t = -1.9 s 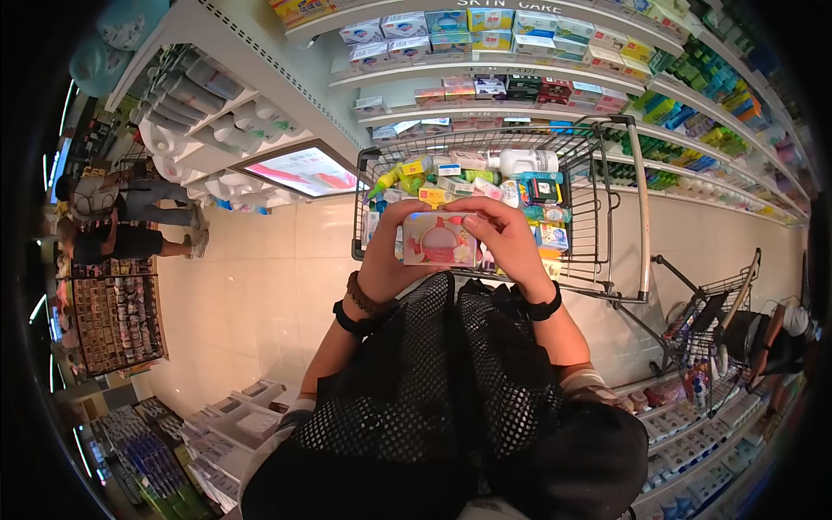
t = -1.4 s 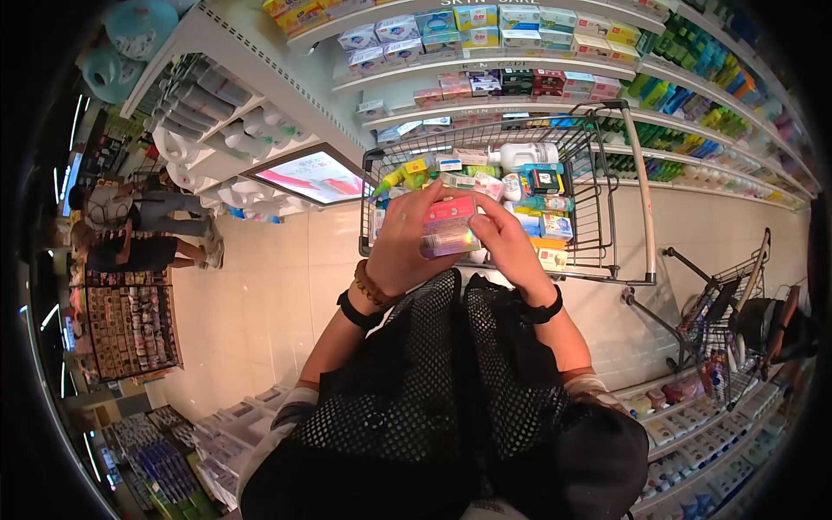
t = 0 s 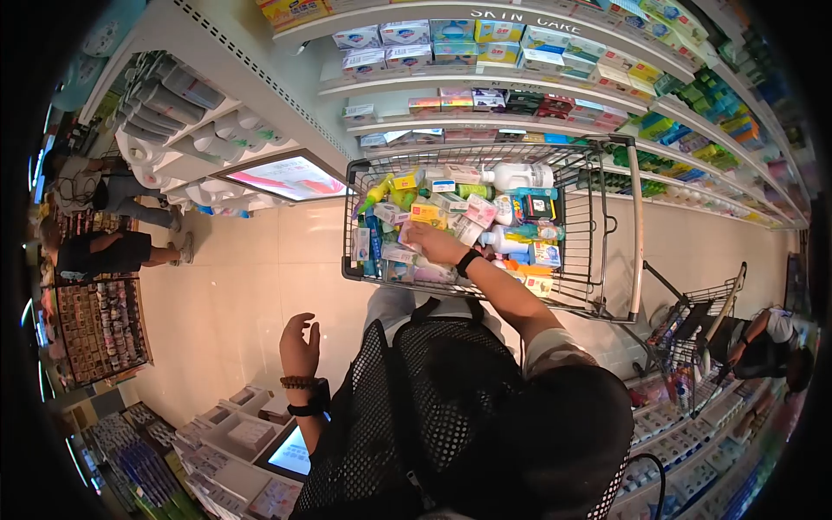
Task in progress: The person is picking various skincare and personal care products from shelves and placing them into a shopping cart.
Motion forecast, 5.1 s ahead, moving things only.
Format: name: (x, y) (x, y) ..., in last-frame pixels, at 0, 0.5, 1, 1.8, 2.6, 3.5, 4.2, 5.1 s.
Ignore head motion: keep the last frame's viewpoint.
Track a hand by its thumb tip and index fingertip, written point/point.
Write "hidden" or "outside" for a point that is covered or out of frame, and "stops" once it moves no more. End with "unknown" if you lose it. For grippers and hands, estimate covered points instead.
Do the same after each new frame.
black soap box: (524, 101) (524, 101) (520, 94) (471, 290) (512, 231) (490, 193) stops
purple and white Lux soap box: (489, 97) (489, 97) (489, 97) hidden hidden (484, 98) (472, 125) (439, 293)
left hand: (316, 323)/(311, 316) (340, 329)/(335, 324) (350, 327)/(345, 320) (468, 318)/(466, 251) (369, 321)/(355, 296) (341, 327)/(320, 297) (361, 293)/(351, 260) (448, 316)/(426, 257)
right hand: (422, 245)/(408, 238) (519, 101)/(520, 87) (508, 119)/(503, 108) (510, 318)/(507, 267) (518, 233)/(528, 218) (484, 104)/(481, 90) (467, 139)/(473, 114) (493, 297)/(481, 271)

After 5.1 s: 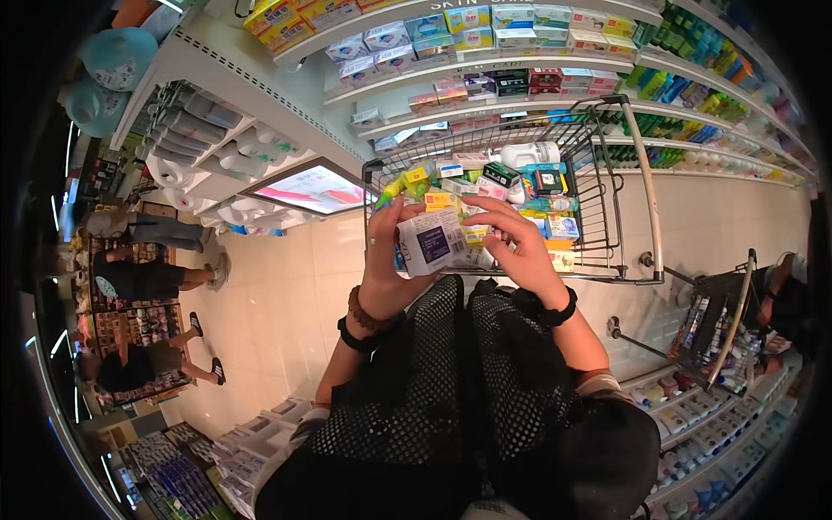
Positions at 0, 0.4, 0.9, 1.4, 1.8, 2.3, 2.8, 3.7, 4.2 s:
purple and white Lux soap box: (432, 242) (454, 258) (424, 261) (452, 245) (533, 212) (521, 189) (527, 182) stops
dark red soap box: (545, 81) (545, 81) (545, 81) (545, 81) (545, 81) (545, 81) (545, 81) (547, 81) (455, 205)
left hand: (442, 262)/(400, 193) (457, 284)/(425, 211) (441, 282)/(401, 219) (427, 266)/(399, 213) (384, 293)/(372, 266) (389, 283)/(379, 262) (389, 283)/(379, 264) (390, 308)/(378, 292) (434, 224)/(433, 193)
right hand: (484, 240)/(464, 213) (468, 248)/(443, 234) (447, 247)/(435, 220) (475, 238)/(454, 210) (535, 212)/(533, 197) (533, 192)/(528, 176) (534, 154)/(533, 146) (545, 79)/(542, 70) (466, 210)/(457, 182)

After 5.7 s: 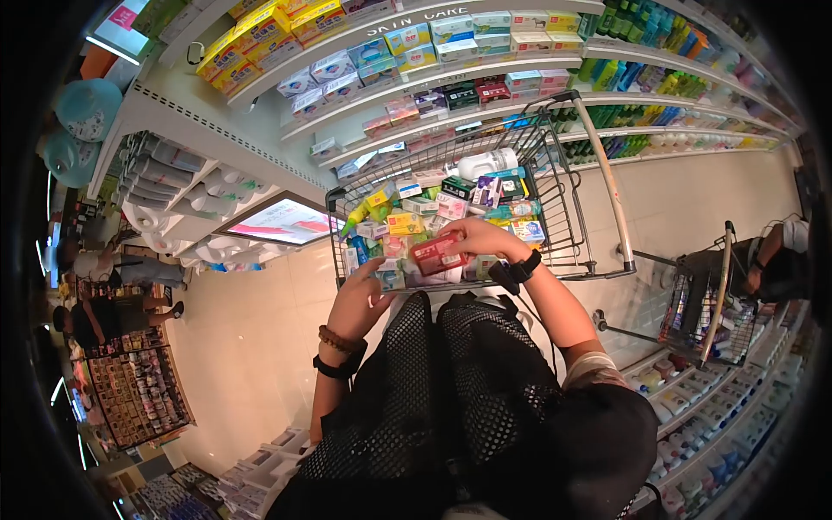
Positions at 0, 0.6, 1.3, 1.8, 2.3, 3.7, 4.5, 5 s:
dark red soap box: (439, 252) (508, 170) (601, 147) stops
pale blue and white soap box: (524, 83) (524, 83) (524, 83) (524, 83) (524, 83) (550, 203) (554, 207) (542, 220)
left hand: (380, 294)/(366, 298) (358, 302)/(353, 292) (348, 283)/(346, 285) (382, 288)/(378, 289) (428, 275)/(421, 280) (616, 197)/(608, 144) (606, 224)/(588, 188) (567, 233)/(541, 222)
right hand: (457, 239)/(454, 225) (495, 176)/(492, 159) (619, 225)/(626, 230) (649, 218)/(655, 222) (550, 107)/(545, 87) (622, 148)/(603, 135) (626, 180)/(606, 153) (581, 212)/(558, 191)

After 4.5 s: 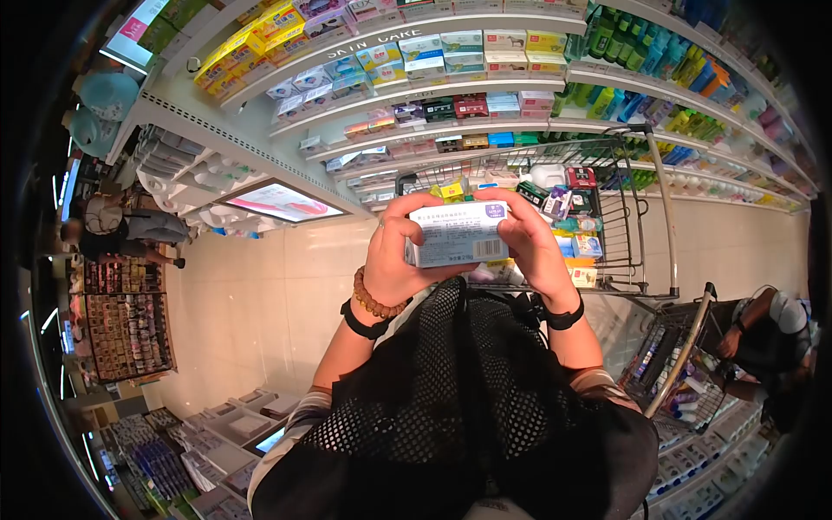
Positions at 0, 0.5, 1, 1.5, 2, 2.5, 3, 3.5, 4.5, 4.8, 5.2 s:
pale blue and white soap box: (458, 234) (447, 244) (589, 274) hidden hidden hidden hidden (584, 278) stops
pink and white soap box: (536, 103) (536, 103) (536, 103) (536, 103) (532, 101) (465, 216) (405, 228) (393, 257) (587, 244) (591, 238) (574, 256)
left hand: (469, 262)/(421, 227) (451, 262)/(417, 248) (399, 268)/(390, 261) (413, 265)/(403, 256) (399, 289)/(393, 281) (451, 240)/(446, 198) (412, 256)/(384, 194) (395, 276)/(353, 251) (399, 300)/(388, 292) (427, 290)/(424, 274) (430, 291)/(424, 279)
right hand: (496, 220)/(479, 190) (470, 244)/(458, 219) (594, 259)/(603, 261) (548, 163)/(551, 146) (528, 100)/(526, 92) (467, 209)/(457, 189) (446, 226)/(430, 191) (429, 255)/(419, 210) (592, 246)/(603, 239) (571, 251)/(585, 231) (681, 240)/(691, 234)

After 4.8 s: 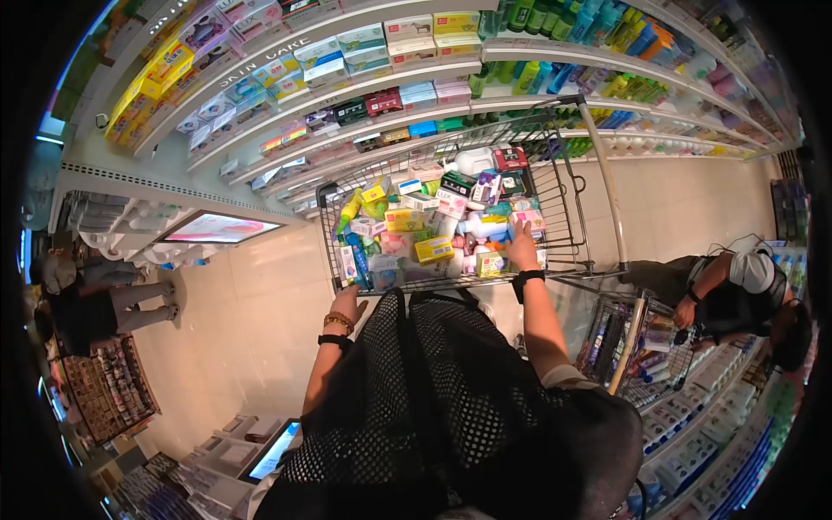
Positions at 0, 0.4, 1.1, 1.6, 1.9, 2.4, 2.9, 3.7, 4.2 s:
pink and white soap box: (526, 221) (414, 268) stops
white Safeguard soap box: (347, 261) (347, 261) (347, 261) (347, 261) (347, 261) (269, 280) (263, 293) (253, 334) (262, 256)
left hand: (364, 303)/(358, 287) (368, 302)/(360, 290) (353, 291)/(352, 289) (322, 303)/(321, 303) (304, 315)/(298, 310) (264, 301)/(259, 274) (219, 311)/(232, 311) (221, 375)/(219, 344) (211, 322)/(215, 317)
right hand: (505, 239)/(519, 215) (624, 215)/(635, 208) (607, 233)/(611, 236) (576, 261)/(584, 265) (548, 277)/(557, 281) (511, 285)/(520, 290) (274, 306)/(272, 281) (208, 351)/(203, 328) (239, 253)/(234, 236)

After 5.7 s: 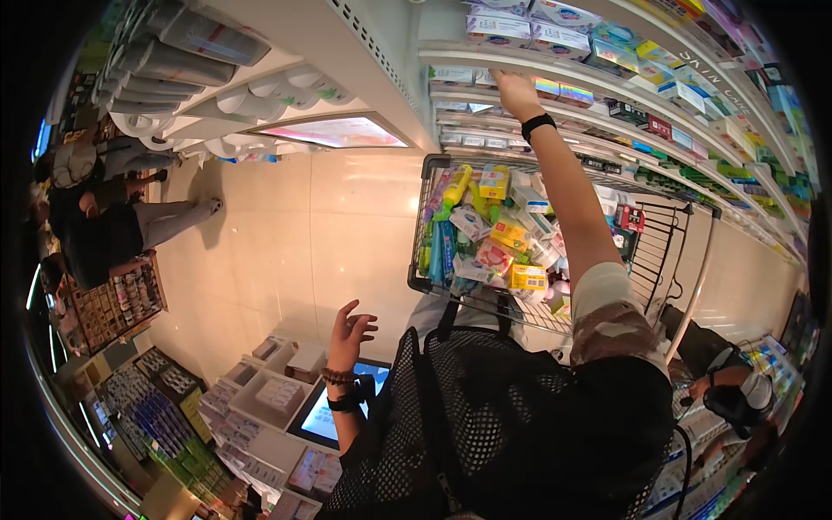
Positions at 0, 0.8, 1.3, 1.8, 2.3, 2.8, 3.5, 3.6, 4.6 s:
yellow and light blue soap pack: (494, 183) (495, 175) (495, 188) (385, 380) (464, 425) (678, 201) (691, 117) (691, 115) (708, 162)
white and green soap box: (532, 220) (532, 220) (532, 220) (532, 220) (532, 220) (532, 220) (532, 220) (532, 220) (519, 299)
left hand: (362, 315)/(356, 299) (372, 325)/(372, 309) (372, 340)/(374, 325) (404, 364)/(368, 311) (430, 382)/(454, 357) (456, 286)/(452, 266) (444, 309)/(438, 293) (445, 313)/(440, 296) (487, 318)/(479, 275)
right hand: (504, 82)/(493, 70) (476, 175)/(487, 160) (487, 185)/(488, 179) (400, 382)/(389, 364) (503, 398)/(488, 376) (678, 165)/(689, 146) (672, 88)/(670, 71) (666, 94)/(665, 75) (546, 330)/(535, 321)

